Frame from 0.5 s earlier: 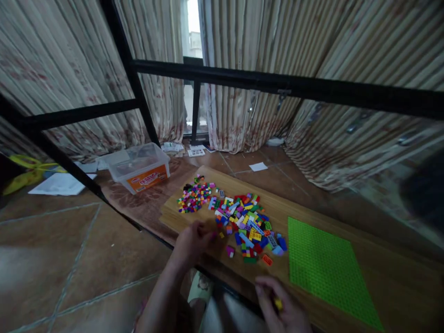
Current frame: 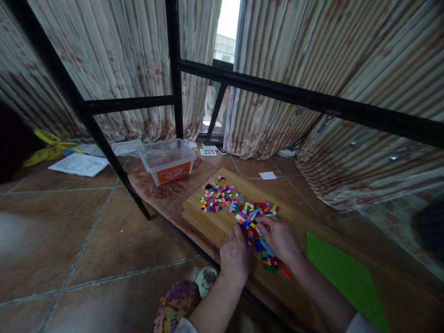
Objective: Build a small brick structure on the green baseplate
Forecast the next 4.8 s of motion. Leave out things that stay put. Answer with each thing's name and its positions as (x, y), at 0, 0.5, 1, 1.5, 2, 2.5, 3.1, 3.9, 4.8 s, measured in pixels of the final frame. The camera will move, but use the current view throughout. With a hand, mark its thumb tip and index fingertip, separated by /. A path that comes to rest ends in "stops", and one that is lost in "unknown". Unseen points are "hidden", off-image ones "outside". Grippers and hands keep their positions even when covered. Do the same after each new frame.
yellow brick: hidden (267, 231) (276, 237) (286, 242) (290, 239) (282, 239) (302, 237) (320, 247) (318, 252)
long white brick: hidden (246, 220) (261, 226) (259, 219) (270, 223) (260, 221) hidden hidden hidden
left hand: (246, 247)/(241, 233) (240, 236)/(238, 221) (260, 226)/(261, 226) (259, 222)/(259, 219) (273, 224)/(271, 226) (258, 222)/(257, 220) (248, 224)/(253, 217) (275, 242)/(272, 238) (270, 239)/(270, 237)
right hand: (259, 223)/(255, 225) (253, 226)/(250, 224) (270, 240)/(263, 231) (274, 232)/(269, 227) (273, 229)/(271, 225) (274, 235)/(270, 228) (297, 237)/(294, 224) (317, 247)/(312, 238) (315, 253)/(306, 244)

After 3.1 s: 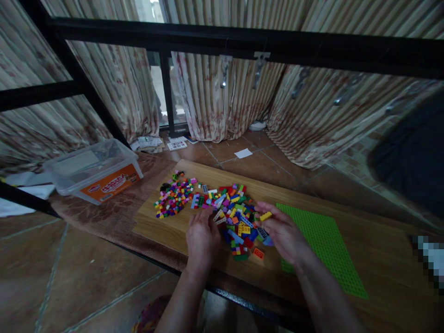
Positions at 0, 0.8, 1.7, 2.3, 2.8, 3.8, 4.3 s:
yellow brick: (266, 216) (286, 220) (283, 227) (280, 227) (260, 224) (274, 228) outside
wide yellow brick: (244, 228) (244, 228) (244, 228) (245, 227) (260, 233) (261, 244) (261, 244)
left hand: (210, 220)/(215, 210) (241, 230)/(238, 227) (235, 228)/(237, 226) (237, 227)/(240, 226) (253, 227)/(254, 227) (233, 224)/(235, 222) (202, 248)/(207, 244)
right hand: (259, 220)/(257, 205) (282, 222)/(278, 213) (280, 230)/(273, 222) (279, 226)/(272, 218) (268, 230)/(257, 226) (265, 228)/(261, 221) (355, 332)/(343, 306)

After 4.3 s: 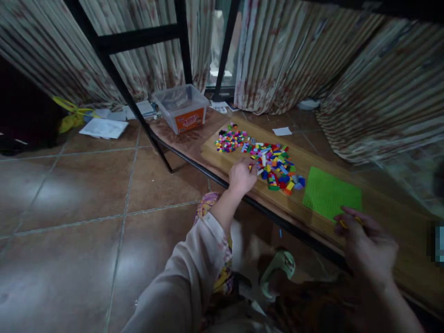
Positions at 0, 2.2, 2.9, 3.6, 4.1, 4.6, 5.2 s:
green baseplate: (333, 196) (333, 196) (333, 196) (331, 194) (328, 201) (338, 211) (334, 210)
yellow brick: (357, 220) hidden (320, 184) (338, 196) (343, 209) (365, 208) (359, 215)
blue brick: hidden hidden hidden hidden (306, 174) (328, 197) (335, 196)
left hand: (254, 167)/(256, 166) (268, 187)/(272, 189) (283, 177)/(282, 179) (286, 176)/(283, 178) (304, 176)/(303, 173) (326, 198)/(331, 195) (330, 195)/(339, 196)

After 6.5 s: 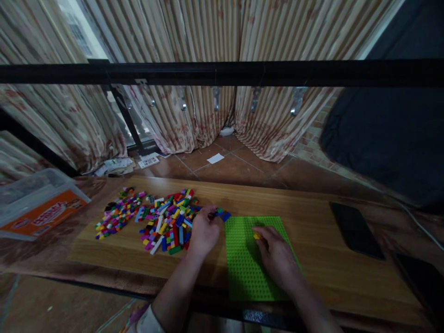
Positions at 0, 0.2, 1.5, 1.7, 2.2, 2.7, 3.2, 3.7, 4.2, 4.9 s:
yellow brick: (257, 236) (257, 234) (253, 228) (246, 229) (230, 233) (226, 229) (270, 227) (268, 234) (271, 241) (260, 236)
blue brick: (214, 215) (233, 224) (242, 226) (239, 227) (194, 203) (191, 209) (232, 229) (251, 237) (243, 233) (249, 234)
left hand: (217, 216)/(220, 208) (231, 228)/(236, 213) (240, 230)/(245, 226) (240, 230)/(245, 227) (198, 205)/(195, 201) (195, 211)/(194, 206) (231, 233)/(235, 229) (247, 241)/(254, 232) (239, 237)/(247, 233) (247, 236)/(252, 233)
right hand: (261, 239)/(252, 230) (259, 237)/(251, 229) (244, 224)/(245, 224) (242, 224)/(241, 226) (225, 233)/(221, 227) (217, 229)/(213, 224) (269, 232)/(257, 218) (272, 240)/(272, 227) (272, 243)/(269, 240) (261, 239)/(257, 234)

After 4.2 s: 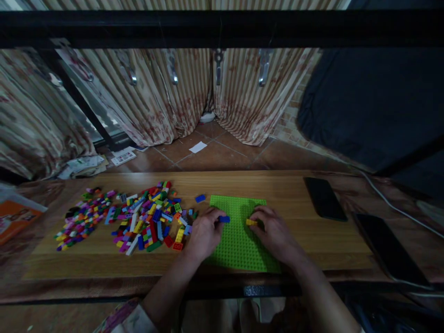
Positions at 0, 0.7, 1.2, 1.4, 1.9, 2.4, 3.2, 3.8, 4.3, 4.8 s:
yellow brick: (251, 222) (241, 219) stops
blue brick: (224, 219) (229, 219) (231, 220) (231, 220) (232, 220) (232, 221) stops
left hand: (220, 223)/(228, 218) (228, 221)/(232, 217) (228, 223)/(233, 218) (228, 223)/(234, 218) (229, 223)/(234, 219) (229, 223)/(235, 219) (229, 223)/(234, 219) (231, 223)/(237, 219) (234, 226)/(235, 221) (235, 235)/(234, 220)
right hand: (252, 224)/(249, 221) (242, 222)/(238, 217) (241, 220)/(237, 218) (240, 220)/(237, 219) stops

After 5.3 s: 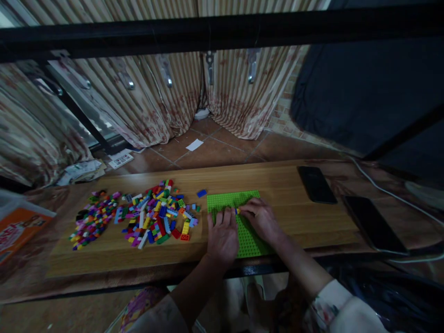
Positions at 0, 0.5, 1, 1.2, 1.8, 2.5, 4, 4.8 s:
left hand: (233, 226)/(235, 210) (233, 226)/(235, 211) (225, 218)/(227, 203) (225, 217)/(227, 204) (225, 218)/(231, 205) (233, 222)/(239, 211) (228, 226)/(232, 212) (231, 231)/(231, 214)
right hand: (241, 212)/(238, 212) (241, 211)/(238, 209) (244, 210)/(241, 206) (243, 210)/(239, 207) (243, 212)/(238, 211) (242, 211)/(238, 212) (242, 206)/(252, 192) (228, 189)/(224, 182)

